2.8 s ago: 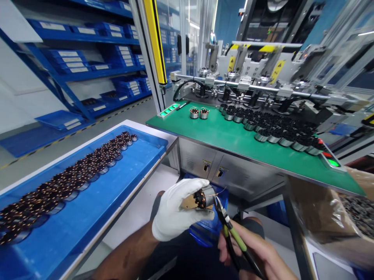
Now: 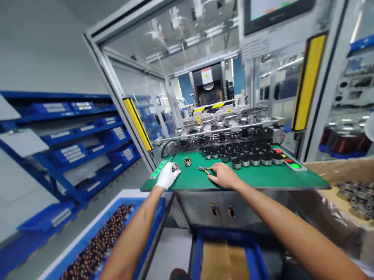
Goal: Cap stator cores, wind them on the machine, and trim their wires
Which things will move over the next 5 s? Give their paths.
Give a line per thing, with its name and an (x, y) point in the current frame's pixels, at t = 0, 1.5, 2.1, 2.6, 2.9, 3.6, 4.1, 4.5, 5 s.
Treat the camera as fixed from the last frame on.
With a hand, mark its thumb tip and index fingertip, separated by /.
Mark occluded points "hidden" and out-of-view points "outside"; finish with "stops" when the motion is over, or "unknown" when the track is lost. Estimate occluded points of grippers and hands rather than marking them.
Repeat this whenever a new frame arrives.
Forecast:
copper-wound stator core: (175, 167) (209, 229) (217, 241) (218, 250) (220, 259) (214, 250) (217, 257) (215, 263) (217, 268)
left hand: (181, 168)/(178, 169) (217, 240)/(210, 229) (227, 249)/(211, 217) (222, 252)/(212, 226) (224, 262)/(217, 224) (226, 256)/(213, 228) (224, 259)/(221, 243) (224, 272)/(222, 246) (231, 279)/(229, 257)
right hand: (208, 176)/(210, 172) (228, 279)/outside (234, 249)/(234, 258) (233, 229)/(235, 243) (222, 265)/(214, 249) (228, 249)/(234, 262) (226, 248)/(233, 259) (233, 244)/(226, 244) (240, 276)/(232, 267)

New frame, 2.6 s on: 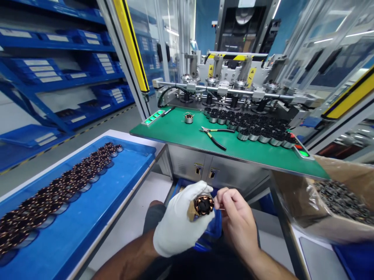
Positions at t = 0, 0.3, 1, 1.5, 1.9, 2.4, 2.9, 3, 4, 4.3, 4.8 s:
copper-wound stator core: (203, 205) (205, 213) (200, 205) (202, 211) (199, 215) (201, 221) (205, 219) (204, 220) (209, 209) (209, 232) (209, 228)
left hand: (206, 207)/(204, 185) (206, 214)/(209, 185) (211, 211)/(205, 187) (208, 213)/(209, 201) (206, 223)/(211, 205) (213, 232)/(217, 215) (219, 239)/(220, 218) (217, 232)/(219, 213) (209, 226)/(202, 199) (201, 201)/(207, 234) (189, 197)/(200, 196)
right hand: (225, 192)/(222, 203) (208, 220)/(203, 206) (216, 208)/(220, 219) (215, 207)/(220, 217) (224, 206)/(217, 205) (224, 233)/(222, 226) (220, 230)/(214, 231) (223, 230)/(216, 229) (228, 202)/(224, 211) (226, 223)/(219, 229) (226, 219)/(220, 221)

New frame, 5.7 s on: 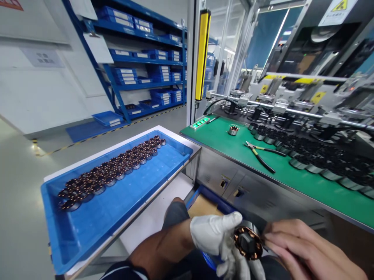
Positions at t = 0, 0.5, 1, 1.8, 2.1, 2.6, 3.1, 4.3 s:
copper-wound stator core: (248, 241) (243, 216) (255, 225) (227, 203) (228, 199) (234, 207) (235, 209) (235, 215)
green and black wire cutters: (258, 152) (258, 152) (258, 152) (259, 153) (267, 182) (252, 251) (255, 250) (261, 249)
left hand: (237, 210)/(247, 251) (250, 239)/(245, 205) (258, 242)/(261, 219) (228, 211)/(229, 193) (228, 205)/(231, 191) (231, 211)/(236, 199) (234, 214)/(238, 204) (239, 227)/(240, 202)

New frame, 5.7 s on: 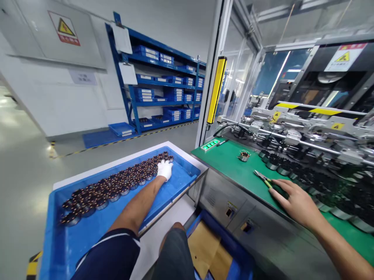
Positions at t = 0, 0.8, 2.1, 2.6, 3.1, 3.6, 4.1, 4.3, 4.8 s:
copper-wound stator core: (244, 156) (244, 156) (284, 245) (275, 257) (271, 274) outside outside outside outside
left hand: (177, 172)/(175, 167) (232, 153)/(235, 147) (264, 245)/(302, 251) outside/(288, 270) outside/(286, 255) outside/(274, 251) outside/(286, 257) outside/(288, 273) outside/(285, 270)
right hand: (270, 189)/(269, 184) (269, 186)/(269, 181) (310, 277)/(299, 273) outside outside outside outside outside outside

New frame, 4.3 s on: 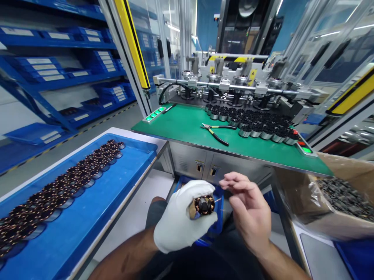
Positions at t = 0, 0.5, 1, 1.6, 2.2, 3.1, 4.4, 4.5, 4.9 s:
copper-wound stator core: (204, 204) (203, 204) (197, 207) (198, 214) (200, 211) (201, 199) (182, 215) (180, 216) (188, 191)
left hand: (210, 208)/(213, 191) (211, 210)/(212, 190) (207, 211)/(210, 198) (209, 220)/(212, 207) (218, 217)/(216, 203) (202, 219)/(206, 187) (163, 190)/(172, 174) (171, 180)/(187, 186) (191, 210)/(192, 177)
right hand: (229, 197)/(232, 193) (221, 200)/(223, 208) (221, 205)/(219, 212) (218, 221)/(214, 215) (219, 225)/(213, 222) (223, 200)/(219, 205) unknown

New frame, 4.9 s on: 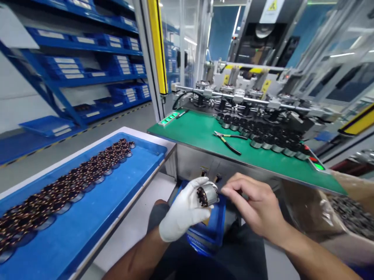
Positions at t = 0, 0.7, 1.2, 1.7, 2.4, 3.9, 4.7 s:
copper-wound stator core: (207, 194) (222, 216) (214, 199) (207, 186) (186, 187) (203, 196) (199, 200)
green and black wire cutters: (226, 139) (226, 139) (226, 139) (226, 139) (224, 137) (221, 223) (222, 227)
left hand: (210, 214)/(208, 182) (220, 232)/(219, 219) (212, 213)/(209, 186) (212, 200)/(205, 175) (185, 196)/(182, 182) (203, 204)/(207, 189) (200, 209)/(201, 187)
right hand: (225, 188)/(225, 199) (223, 196)/(224, 204) (228, 197)/(228, 193) (219, 201)/(215, 202) (219, 144)/(222, 135) (226, 240)/(217, 211) (226, 260)/(212, 219)

